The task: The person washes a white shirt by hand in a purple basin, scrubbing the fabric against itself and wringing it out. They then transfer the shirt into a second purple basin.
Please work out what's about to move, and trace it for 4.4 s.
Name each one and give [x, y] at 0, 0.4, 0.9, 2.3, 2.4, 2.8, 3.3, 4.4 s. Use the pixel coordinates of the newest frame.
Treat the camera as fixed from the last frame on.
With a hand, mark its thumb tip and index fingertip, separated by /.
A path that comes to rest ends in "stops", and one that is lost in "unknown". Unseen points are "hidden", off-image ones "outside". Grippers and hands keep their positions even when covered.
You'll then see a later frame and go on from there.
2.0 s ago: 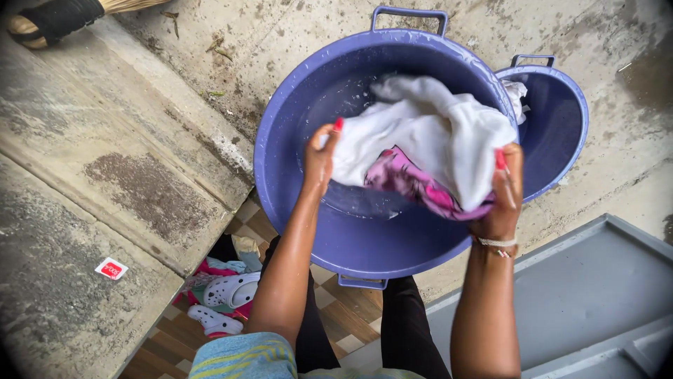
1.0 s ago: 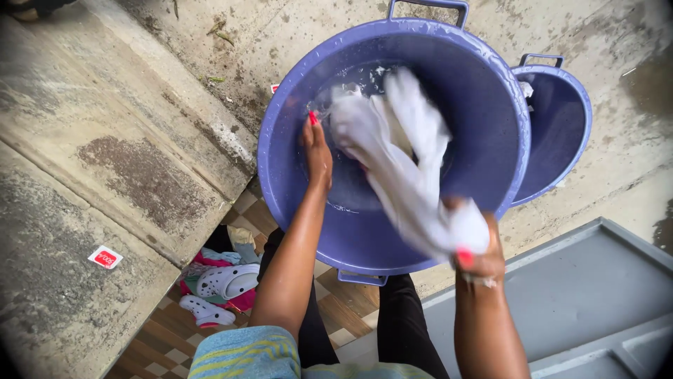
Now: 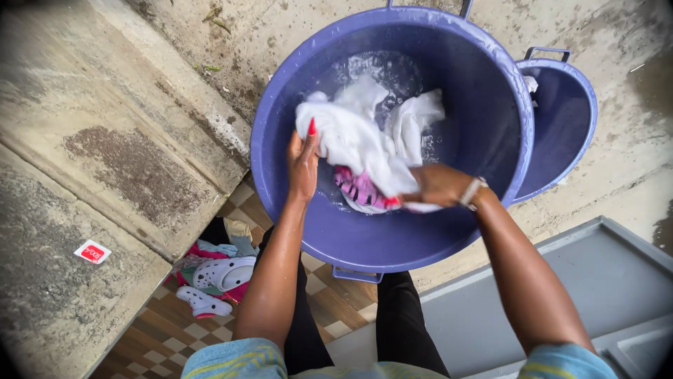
white shirt with pink print: [368, 145] [379, 128] [365, 155] [401, 135] [399, 136] [383, 140] [387, 141] [372, 127]
left hand: [308, 134]/[312, 119] [343, 90]/[334, 79] [339, 123]/[323, 118] [378, 160]/[378, 146] [376, 157]/[379, 146] [338, 132]/[344, 117] [355, 136]/[362, 145] [352, 119]/[336, 91]
right hand: [400, 198]/[406, 180] [403, 91]/[418, 54] [375, 131]/[391, 105] [442, 102]/[461, 67] [449, 98]/[463, 67] [428, 113]/[430, 94] [361, 155]/[381, 145] [386, 93]/[409, 76]

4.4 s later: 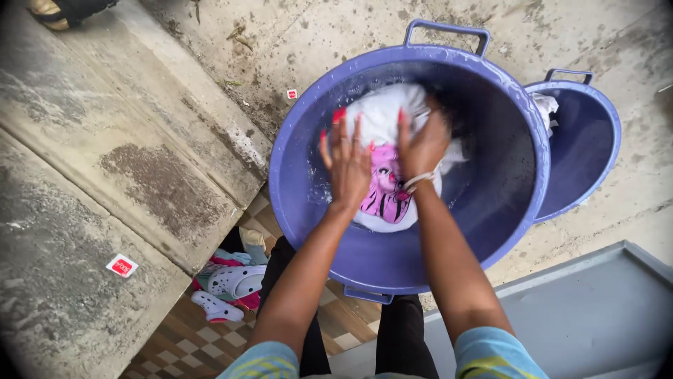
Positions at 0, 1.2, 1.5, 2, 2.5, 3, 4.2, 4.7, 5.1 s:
white shirt with pink print: [387, 153] [382, 134] [392, 152] [382, 147] [369, 149] [382, 151] [391, 136] [391, 143] [392, 131]
left hand: [368, 145]/[352, 118] [381, 156]/[381, 151] [322, 158]/[317, 160] [334, 163]/[342, 154] [309, 162]/[324, 165] [318, 142]/[326, 142] [339, 150]/[347, 152] [315, 153]/[329, 152] [337, 146]/[344, 157]
right hand: [402, 120]/[425, 104] [384, 160]/[393, 151] [472, 144]/[498, 129] [394, 131]/[428, 99] [423, 159]/[425, 155] [374, 226]/[374, 218] [428, 173]/[444, 184] [497, 149]/[495, 146] [406, 151]/[394, 149]

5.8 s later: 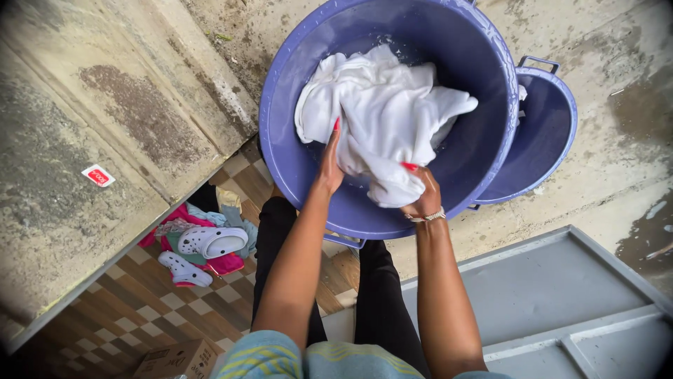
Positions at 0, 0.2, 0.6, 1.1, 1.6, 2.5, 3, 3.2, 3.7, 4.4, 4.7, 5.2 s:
white shirt with pink print: [379, 116] [381, 122] [398, 117] [395, 125] [399, 128] [398, 117] [402, 123] [407, 133] [413, 125] [410, 154] [409, 139] [410, 140]
left hand: [329, 131]/[344, 123] [315, 131]/[342, 122] [350, 143]/[353, 136] [367, 164]/[375, 163] [371, 157]/[382, 164] [330, 118]/[333, 109] [322, 116]/[328, 107] [334, 118]/[339, 107] [339, 108]/[346, 99] [360, 125]/[376, 124] [358, 129]/[372, 123] [358, 129]/[369, 124]
right hand: [420, 161]/[401, 151] [422, 167]/[417, 150] [463, 152]/[487, 115] [436, 146]/[472, 127] [444, 154]/[453, 158] [444, 146]/[460, 144] [470, 153]/[467, 148] [484, 158]/[463, 146] [478, 139]/[462, 139] [474, 173]/[453, 152] [481, 167]/[472, 147] [487, 169]/[474, 150]

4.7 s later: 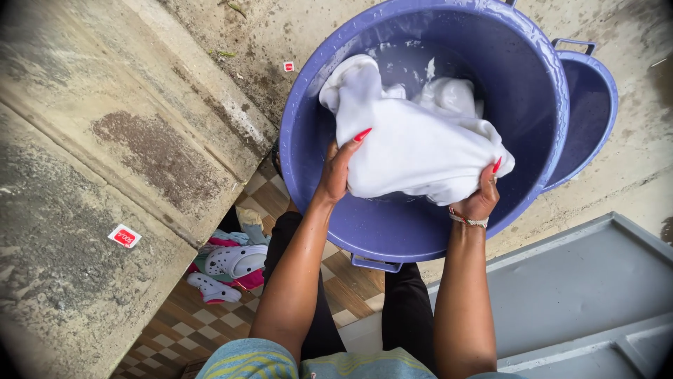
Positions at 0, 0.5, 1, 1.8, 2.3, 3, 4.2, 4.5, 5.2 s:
white shirt with pink print: [412, 142] [413, 143] [397, 129] [404, 130] [415, 161] [379, 121] [392, 244] [376, 203] [387, 251]
left hand: [356, 139]/[371, 129] [357, 139]/[368, 130] [368, 150]/[385, 143] [429, 178]/[464, 181] [425, 209]/[466, 214] [417, 203]/[399, 192] [378, 270]/[399, 270] [402, 238]/[394, 229] [370, 224]/[415, 196]
right hand: [492, 164]/[481, 142] [499, 166]/[484, 144] [410, 177]/[442, 154] [457, 182]/[470, 162] [430, 188]/[436, 160] [366, 162]/[379, 143] [401, 198]/[383, 186] [357, 177]/[364, 152] [497, 225]/[475, 200]

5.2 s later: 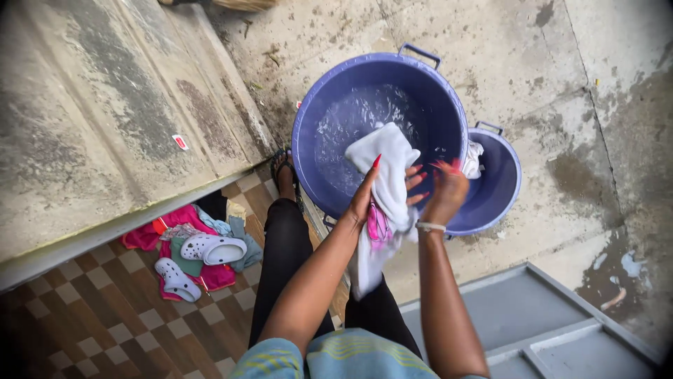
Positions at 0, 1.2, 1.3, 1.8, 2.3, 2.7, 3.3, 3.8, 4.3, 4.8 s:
white shirt with pink print: [381, 195] [377, 191] [377, 194] [384, 220] [378, 204] [379, 200] [386, 195] [378, 182] [403, 219] [392, 218]
left hand: [376, 159]/[403, 157] [405, 212]/[390, 207] [404, 213]/[386, 208] [370, 188]/[397, 193] [347, 184]/[392, 188] [338, 174]/[393, 166] [351, 174]/[394, 165] [361, 164]/[398, 157] [409, 227]/[423, 215] [411, 218]/[415, 210]
right hand: [453, 172]/[440, 168] [368, 171]/[382, 167] [368, 173]/[384, 162] [381, 174]/[395, 179] [413, 140]/[410, 132] [412, 184]/[419, 165] [428, 169]/[431, 166] [432, 182]/[434, 163] [416, 170]/[391, 175] [375, 177]/[381, 170]

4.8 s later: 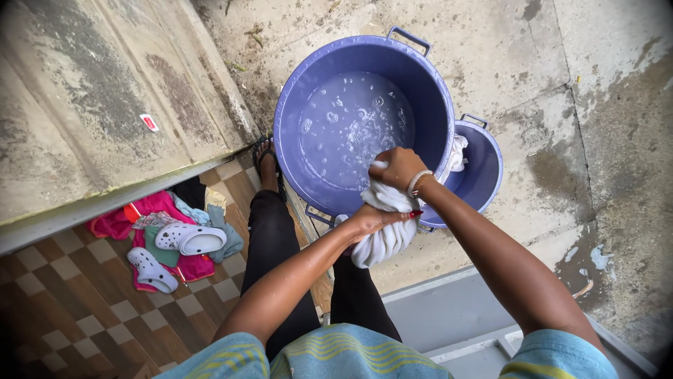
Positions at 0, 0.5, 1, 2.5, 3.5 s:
white shirt with pink print: [386, 216] [386, 211] [471, 207] [455, 276] [455, 276]
left hand: [405, 216]/[410, 208] [404, 204]/[406, 197] [494, 232]/[481, 233] [366, 179]/[387, 177] [361, 159]/[356, 120]
right hand: [370, 173]/[376, 166] [371, 164]/[379, 162] [463, 160]/[473, 157] [485, 190]/[466, 184] [402, 143]/[394, 133]

